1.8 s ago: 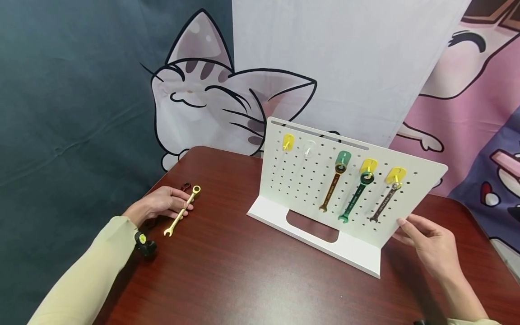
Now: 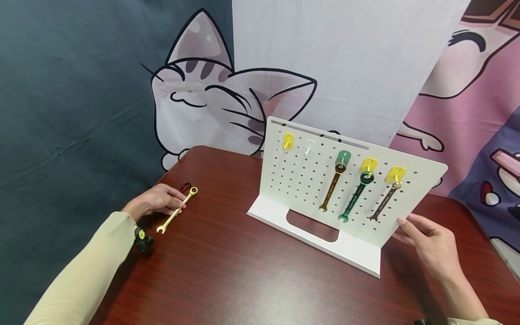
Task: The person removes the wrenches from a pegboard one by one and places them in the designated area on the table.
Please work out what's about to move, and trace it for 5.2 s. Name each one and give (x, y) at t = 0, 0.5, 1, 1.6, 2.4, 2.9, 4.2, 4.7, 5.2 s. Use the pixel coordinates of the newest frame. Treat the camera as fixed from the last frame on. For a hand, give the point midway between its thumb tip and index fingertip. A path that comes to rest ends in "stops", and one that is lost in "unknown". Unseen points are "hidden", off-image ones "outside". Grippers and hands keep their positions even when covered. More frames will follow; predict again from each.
left hand: (183, 205) (181, 205) (178, 203) (193, 187) (222, 182) (241, 183) (307, 188) (320, 189) (329, 187)

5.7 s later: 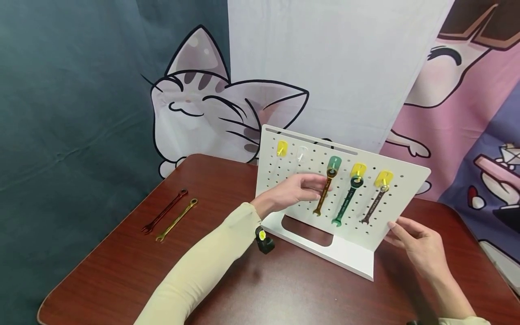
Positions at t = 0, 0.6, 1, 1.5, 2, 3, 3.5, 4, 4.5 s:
gold wrench: (324, 192) (325, 192) (325, 195) (324, 197) (323, 198) stops
left hand: (325, 189) (332, 193) stops

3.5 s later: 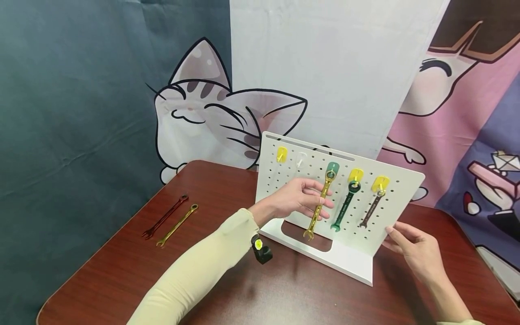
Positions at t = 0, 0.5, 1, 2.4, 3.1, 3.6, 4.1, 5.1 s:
gold wrench: (319, 205) (319, 205) (319, 204) (294, 210) (280, 217) (276, 218) (271, 218) (257, 221)
left hand: (329, 199) (330, 199) (330, 197) (302, 204) (289, 209) (284, 209) (279, 210) (264, 213)

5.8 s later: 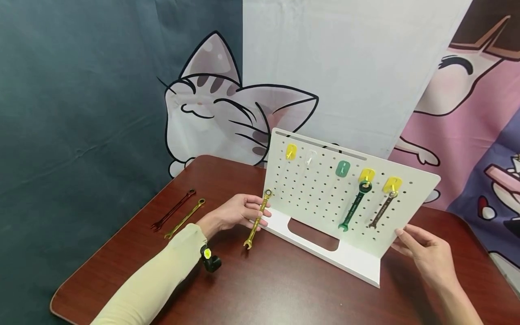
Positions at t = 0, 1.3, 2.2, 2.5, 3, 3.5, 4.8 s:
gold wrench: (258, 218) (244, 220) (233, 220) (231, 220) (228, 219) (224, 220) (210, 220)
left hand: (265, 211) (251, 212) (240, 213) (237, 212) (235, 213) (231, 213) (217, 212)

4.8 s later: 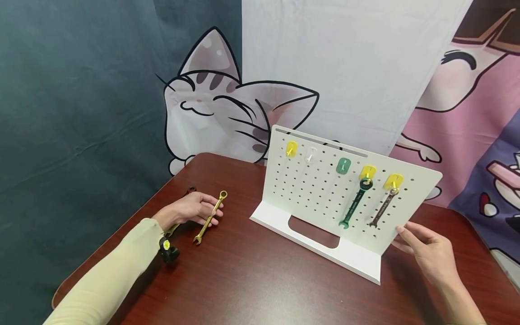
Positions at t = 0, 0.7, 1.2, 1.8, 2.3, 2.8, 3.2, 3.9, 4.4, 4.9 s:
gold wrench: (210, 218) (203, 217) (197, 218) (195, 218) (195, 217) (194, 217) (193, 218) (197, 225) stops
left hand: (217, 210) (210, 211) (206, 213) (204, 213) (202, 213) (201, 213) (200, 214) (196, 205) (213, 192) (228, 189)

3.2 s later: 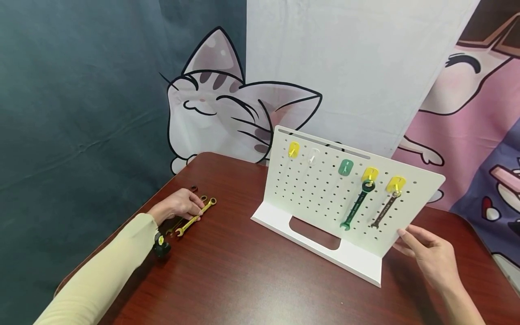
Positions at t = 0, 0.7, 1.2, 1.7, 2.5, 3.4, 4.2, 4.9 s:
left hand: (201, 213) (197, 204) (215, 191) (229, 188) (254, 188) (285, 192) (310, 198) (328, 201)

